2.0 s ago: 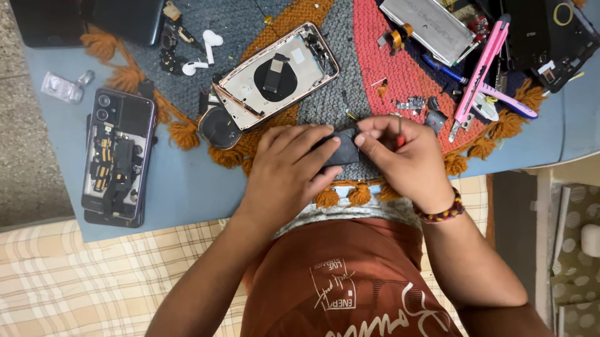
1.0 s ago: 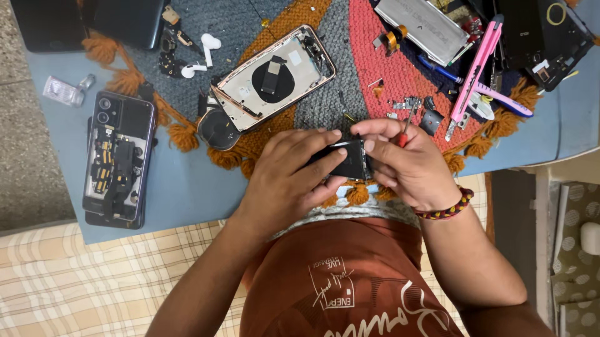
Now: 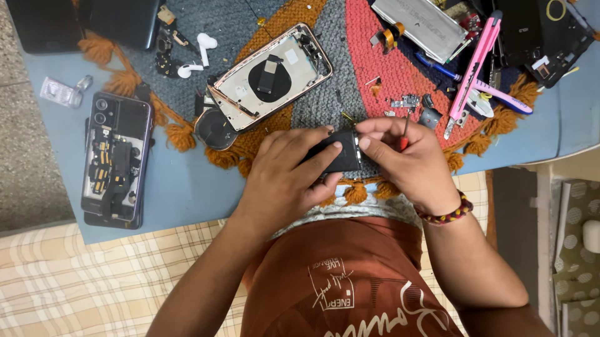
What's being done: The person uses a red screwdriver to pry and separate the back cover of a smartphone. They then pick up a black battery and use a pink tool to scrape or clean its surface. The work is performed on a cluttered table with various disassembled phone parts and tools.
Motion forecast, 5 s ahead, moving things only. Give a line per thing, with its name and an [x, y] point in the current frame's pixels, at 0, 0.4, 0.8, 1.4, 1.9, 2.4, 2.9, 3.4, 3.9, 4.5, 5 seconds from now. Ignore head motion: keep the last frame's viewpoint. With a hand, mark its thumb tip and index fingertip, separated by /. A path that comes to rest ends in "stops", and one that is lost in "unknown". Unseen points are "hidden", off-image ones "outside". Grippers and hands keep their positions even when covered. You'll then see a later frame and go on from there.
red screwdriver: [404, 141] [403, 143] [403, 144] [400, 145] [402, 145] [397, 148] [401, 142] [397, 145] [403, 149] [399, 151] [391, 149]
right hand: [366, 142]/[361, 129] [364, 152]/[361, 137] [362, 153]/[360, 135] [361, 159]/[358, 141] [362, 162]/[359, 147] [360, 156]/[356, 142] [365, 154]/[363, 149] [358, 158]/[359, 148] [357, 157]/[361, 152] [358, 157]/[360, 149] [358, 166]/[365, 156]

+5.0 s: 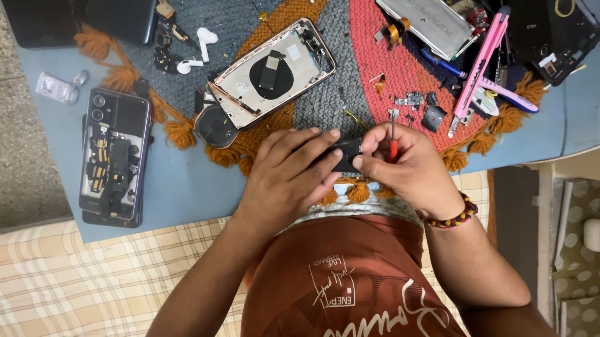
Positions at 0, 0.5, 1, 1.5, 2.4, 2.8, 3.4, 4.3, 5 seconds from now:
red screwdriver: [394, 146] [388, 147] [397, 145] [401, 146] [391, 148] [392, 148] [403, 142] [395, 145] [408, 133]
right hand: [359, 164]/[366, 154] [360, 166]/[369, 158] [364, 159]/[366, 150] [369, 164]/[367, 148] [360, 160]/[366, 149] [361, 159]/[370, 151] [370, 161]/[385, 148] [362, 151]/[359, 134] [382, 143]/[389, 111]

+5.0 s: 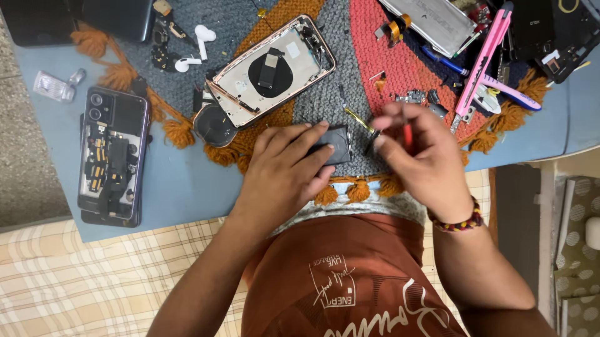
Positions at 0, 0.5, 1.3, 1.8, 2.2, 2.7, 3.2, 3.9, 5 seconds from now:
red screwdriver: [408, 131] [437, 104] [426, 99] stops
pink utility knife: [483, 64] [483, 64] [476, 66] [513, 70] [485, 161] [402, 187] [391, 187] [365, 200] [392, 200]
right hand: [382, 141]/[389, 108] [429, 115]/[441, 95] [460, 102]/[485, 85] [486, 98]/[489, 93] [438, 138]/[459, 138] [372, 164]/[391, 163] [365, 165]/[382, 166] [343, 177]/[354, 177] [367, 172]/[379, 168]

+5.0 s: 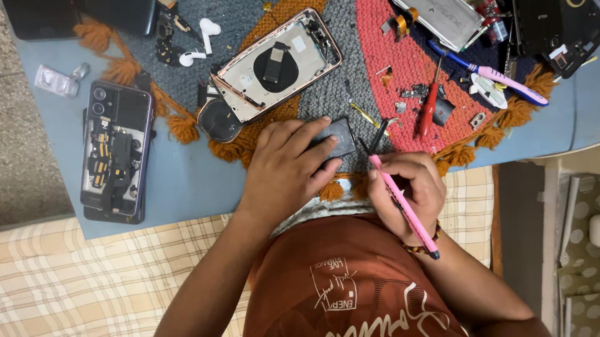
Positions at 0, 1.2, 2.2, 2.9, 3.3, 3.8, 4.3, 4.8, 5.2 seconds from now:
pink utility knife: [398, 198] [386, 202] [396, 166] [397, 158] [394, 158] [419, 165] [418, 179] [390, 171] [387, 171]
right hand: [372, 170]/[385, 166] [364, 182]/[371, 176] [380, 155]/[357, 145] [373, 159]/[359, 139] [373, 153]/[360, 137] [387, 151]/[386, 135] [399, 162]/[389, 142] [376, 160]/[360, 138] [373, 162]/[360, 134]

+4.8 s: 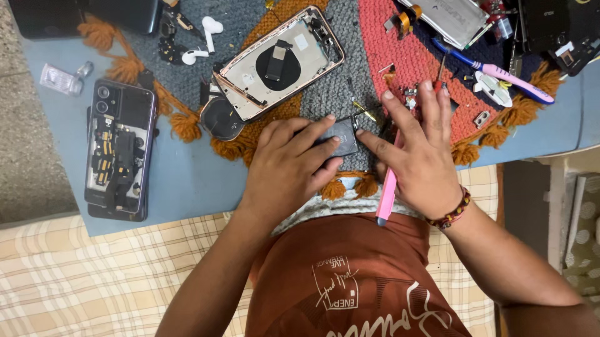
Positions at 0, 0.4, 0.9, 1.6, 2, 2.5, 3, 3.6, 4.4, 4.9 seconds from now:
black phone battery: [328, 141] [328, 141] [327, 142] [328, 141] [329, 142] [328, 142] [328, 141] [326, 141] [317, 149] [318, 149]
pink utility knife: [392, 170] [389, 170] [421, 182] [476, 171] [539, 140] [508, 80] [497, 69] [507, 71] stops
left hand: [339, 164]/[335, 143] [340, 164]/[336, 143] [338, 164]/[334, 144] [338, 163]/[333, 144] [339, 164]/[334, 144] [339, 163]/[334, 144] [338, 162]/[334, 143] [338, 162]/[333, 143] [334, 205]/[339, 160] [327, 200]/[341, 160]
right hand: [378, 159]/[362, 136] [376, 161]/[362, 133] [397, 150]/[396, 134] [449, 140]/[459, 143] [513, 119]/[504, 117] [487, 101]/[505, 92] [472, 105]/[508, 75] [449, 107]/[469, 92] [455, 108]/[480, 84] [463, 111]/[476, 96]

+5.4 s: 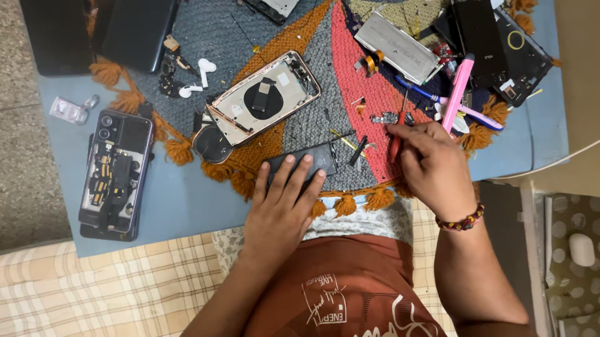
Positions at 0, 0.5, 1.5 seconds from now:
red screwdriver: [399, 124] [396, 131] [386, 175]
right hand: [406, 147]/[392, 128] [402, 153]/[389, 138] [376, 172]/[392, 174]

